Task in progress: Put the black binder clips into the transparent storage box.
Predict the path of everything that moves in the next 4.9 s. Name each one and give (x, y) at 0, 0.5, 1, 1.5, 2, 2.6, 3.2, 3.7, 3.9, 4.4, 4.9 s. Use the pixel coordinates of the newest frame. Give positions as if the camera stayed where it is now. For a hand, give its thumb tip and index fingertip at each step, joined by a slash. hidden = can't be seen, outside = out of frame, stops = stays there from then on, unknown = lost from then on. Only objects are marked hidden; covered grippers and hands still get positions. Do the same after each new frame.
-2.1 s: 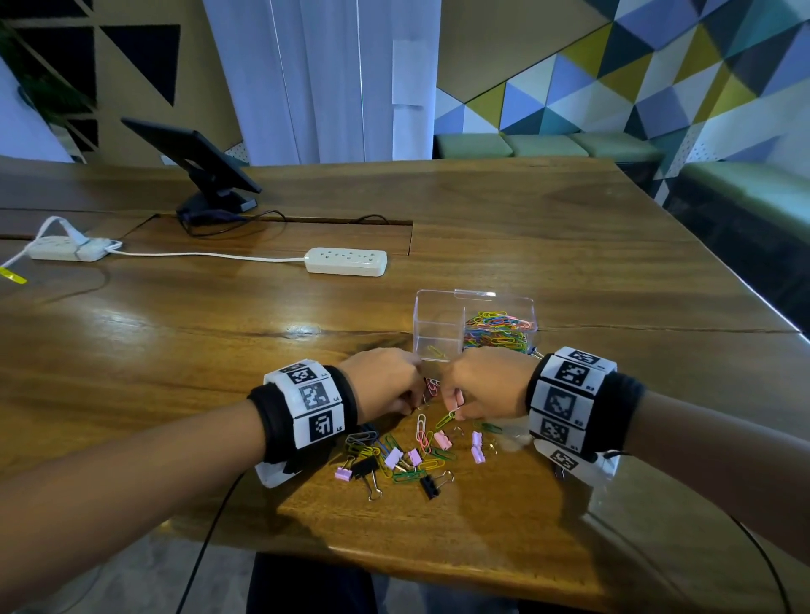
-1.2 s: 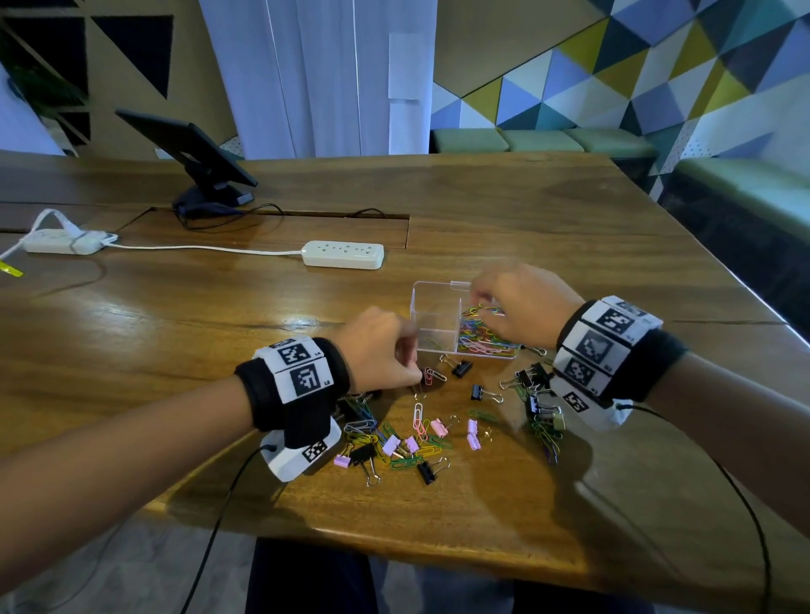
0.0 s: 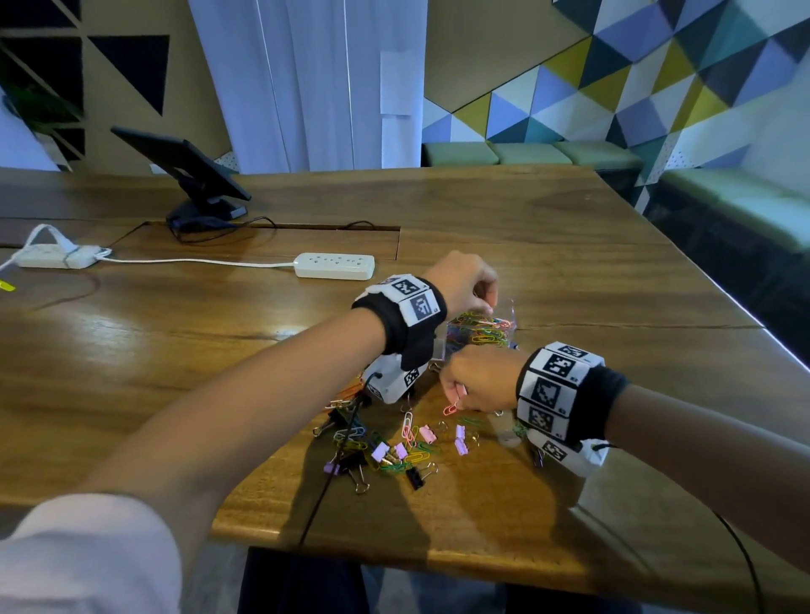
left hand: (490, 310)/(489, 306) (437, 325)/(438, 320) (438, 331)/(438, 314) (484, 412)/(479, 402) (479, 399)/(468, 389) (478, 427)/(478, 411) (471, 419)/(471, 417) (468, 429)/(465, 422) (482, 416)/(479, 410) (494, 389)/(507, 381) (498, 392)/(509, 389)
right hand: (459, 398)/(453, 402) (478, 307)/(473, 313) (495, 316)/(490, 321) (533, 424)/(524, 416) (529, 457)/(519, 416) (532, 437)/(509, 412) (527, 428)/(509, 426) (525, 425)/(522, 434) (525, 426)/(516, 419) (513, 438)/(503, 430) (520, 442)/(508, 440)

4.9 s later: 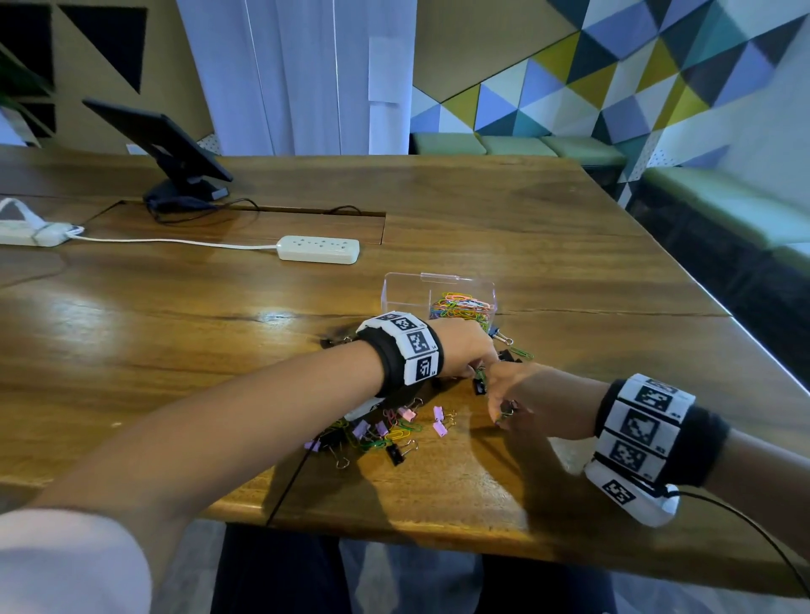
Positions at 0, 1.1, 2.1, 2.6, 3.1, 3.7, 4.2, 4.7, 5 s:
pink binder clip: (406, 414) (406, 414) (406, 414) (406, 414) (406, 414) (435, 391) hidden hidden hidden
bunch of green paper clips: (506, 409) (500, 392) (460, 297) hidden hidden hidden hidden hidden hidden
pink and white paper clips: (390, 406) (390, 406) (390, 406) (390, 406) (390, 406) (390, 406) (399, 414) (419, 409) (410, 413)
left hand: (478, 373)/(490, 371) (462, 328)/(461, 314) (440, 287)/(450, 282) (389, 375)/(392, 373) (390, 443)/(389, 417) (382, 414)/(379, 398) (379, 383)/(369, 372) (366, 422)/(380, 412) (344, 418)/(379, 409)
right hand: (498, 421)/(488, 419) (498, 396)/(483, 396) (462, 296)/(465, 290) (454, 294)/(440, 292) (408, 418)/(393, 403) (414, 437)/(397, 396) (411, 430)/(386, 402) (414, 415)/(402, 400) (414, 415)/(404, 406)

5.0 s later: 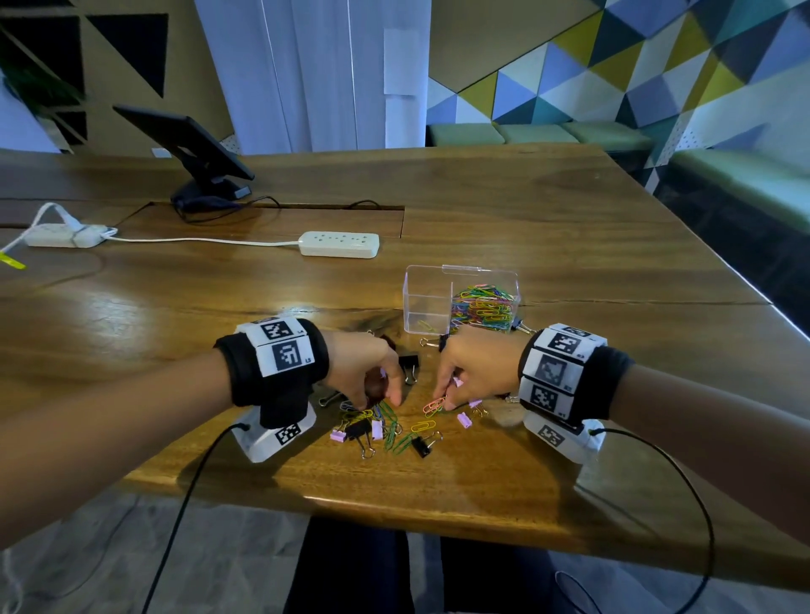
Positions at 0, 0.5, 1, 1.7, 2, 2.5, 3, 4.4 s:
pink and white paper clips: (434, 405) (434, 403) (435, 401) (488, 288) (487, 287) hidden hidden hidden
yellow and blue paper clips: hidden (389, 410) (392, 411) (400, 401) (407, 396) (411, 397) (424, 322) hidden
left hand: (368, 409)/(402, 401) (379, 415)/(397, 400) (390, 410)/(394, 398) (400, 395)/(400, 386) (406, 392)/(403, 383) (406, 392)/(406, 385) (425, 329)/(419, 324) (467, 280)/(486, 271)
right hand: (438, 407)/(427, 397) (439, 406)/(435, 398) (440, 403)/(443, 396) (491, 290)/(495, 283) (495, 283)/(490, 284) (438, 433)/(428, 412) (433, 421)/(426, 426) (509, 280)/(495, 283)

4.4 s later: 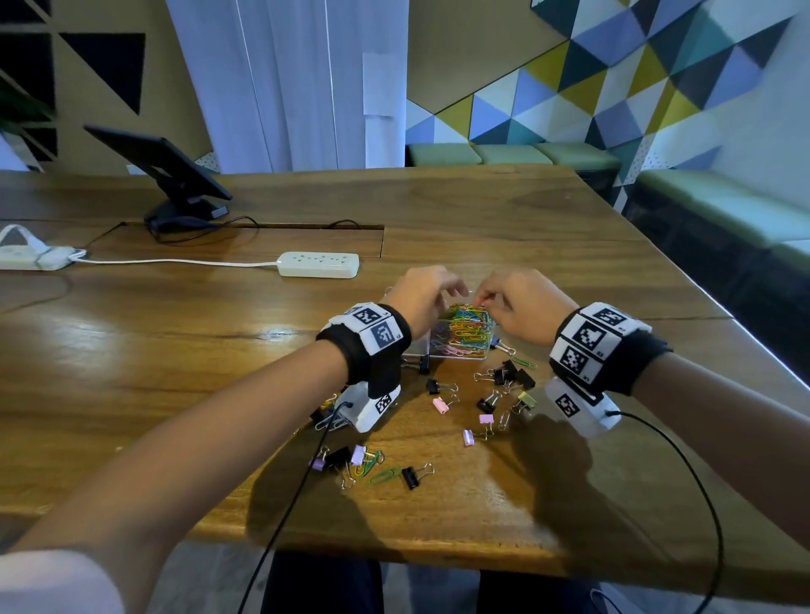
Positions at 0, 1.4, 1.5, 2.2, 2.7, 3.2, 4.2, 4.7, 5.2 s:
white paper clip: hidden (344, 422) (349, 420) (348, 418) (345, 416) (330, 428) (336, 408) (372, 322) (471, 309)
left hand: (446, 302)/(463, 292) (345, 425)/(344, 407) (349, 421)/(348, 406) (350, 415)/(349, 409) (344, 416)/(347, 401) (329, 428)/(336, 413) (334, 409)/(345, 405) (370, 324)/(377, 318) (465, 310)/(472, 304)
right hand: (486, 301)/(472, 304) (376, 489)/(378, 471) (376, 478)/(377, 476) (389, 477)/(393, 480) (378, 484)/(378, 476) (374, 470)/(360, 445) (402, 411)/(401, 400) (368, 461)/(340, 438) (407, 451)/(395, 446)

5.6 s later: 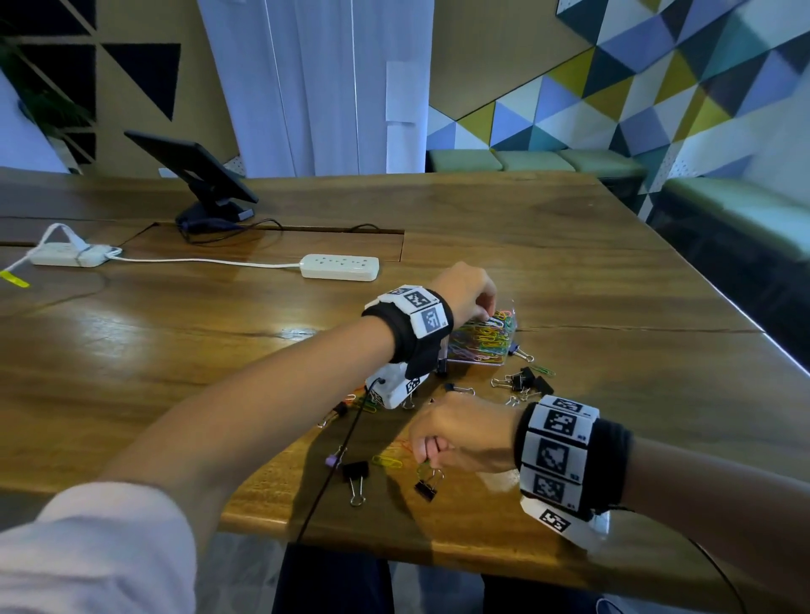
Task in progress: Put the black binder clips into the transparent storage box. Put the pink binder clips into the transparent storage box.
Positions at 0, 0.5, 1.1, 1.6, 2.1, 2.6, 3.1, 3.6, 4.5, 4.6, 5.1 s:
green paper clip: hidden (439, 459) (417, 457) (416, 449) (425, 444) (452, 355) (489, 299) hidden hidden hidden hidden
orange and yellow paper clips: hidden hidden hidden hidden hidden hidden (361, 383) (360, 390) (430, 328) (455, 310) (495, 313)
left hand: (491, 311)/(490, 312) (407, 325)/(412, 325) (373, 403)/(372, 392) (373, 398)/(369, 395) (359, 377)/(358, 371) (350, 393)/(354, 376) (354, 385)/(363, 375) (351, 387)/(362, 379) (423, 323)/(424, 321) (447, 311)/(449, 308) (492, 310)/(498, 298)
right hand: (429, 452)/(415, 457) (441, 455)/(430, 457) (417, 463)/(410, 451) (417, 445)/(416, 450) (428, 437)/(421, 441) (457, 350)/(443, 349) (497, 294)/(495, 297) (510, 291)/(492, 290) (540, 362)/(537, 371) (543, 349)/(536, 360) (520, 290)/(515, 290)

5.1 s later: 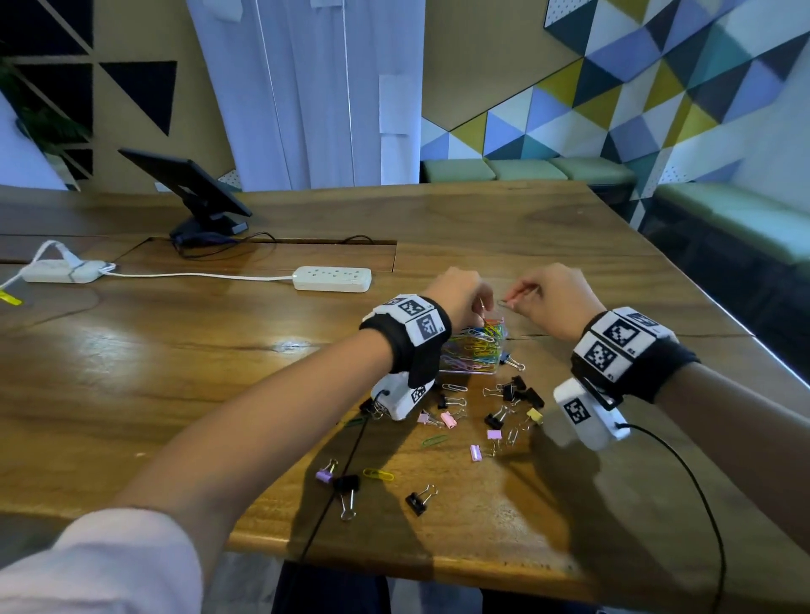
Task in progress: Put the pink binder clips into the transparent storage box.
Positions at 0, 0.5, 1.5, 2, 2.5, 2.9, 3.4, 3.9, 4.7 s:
transparent storage box: (466, 343) (466, 343) (450, 338) (452, 320) stops
green paper clip: (434, 441) (434, 441) (434, 441) (434, 441) (434, 441) (434, 441) (433, 441) (396, 460) (378, 480)
left hand: (481, 319)/(487, 308) (444, 327)/(439, 317) (415, 359)/(418, 358) (421, 316)/(424, 299) (417, 370)/(420, 365) (412, 371)/(411, 368) (378, 377)/(384, 382) (368, 422)/(364, 411) (367, 409)/(371, 401)
right hand: (508, 300)/(503, 300) (479, 317)/(478, 313) (470, 347)/(465, 303) (472, 326)/(471, 284) (475, 325)/(473, 275) (449, 405)/(441, 406) (435, 443)/(432, 437) (397, 461)/(396, 457) (383, 476)/(375, 475)

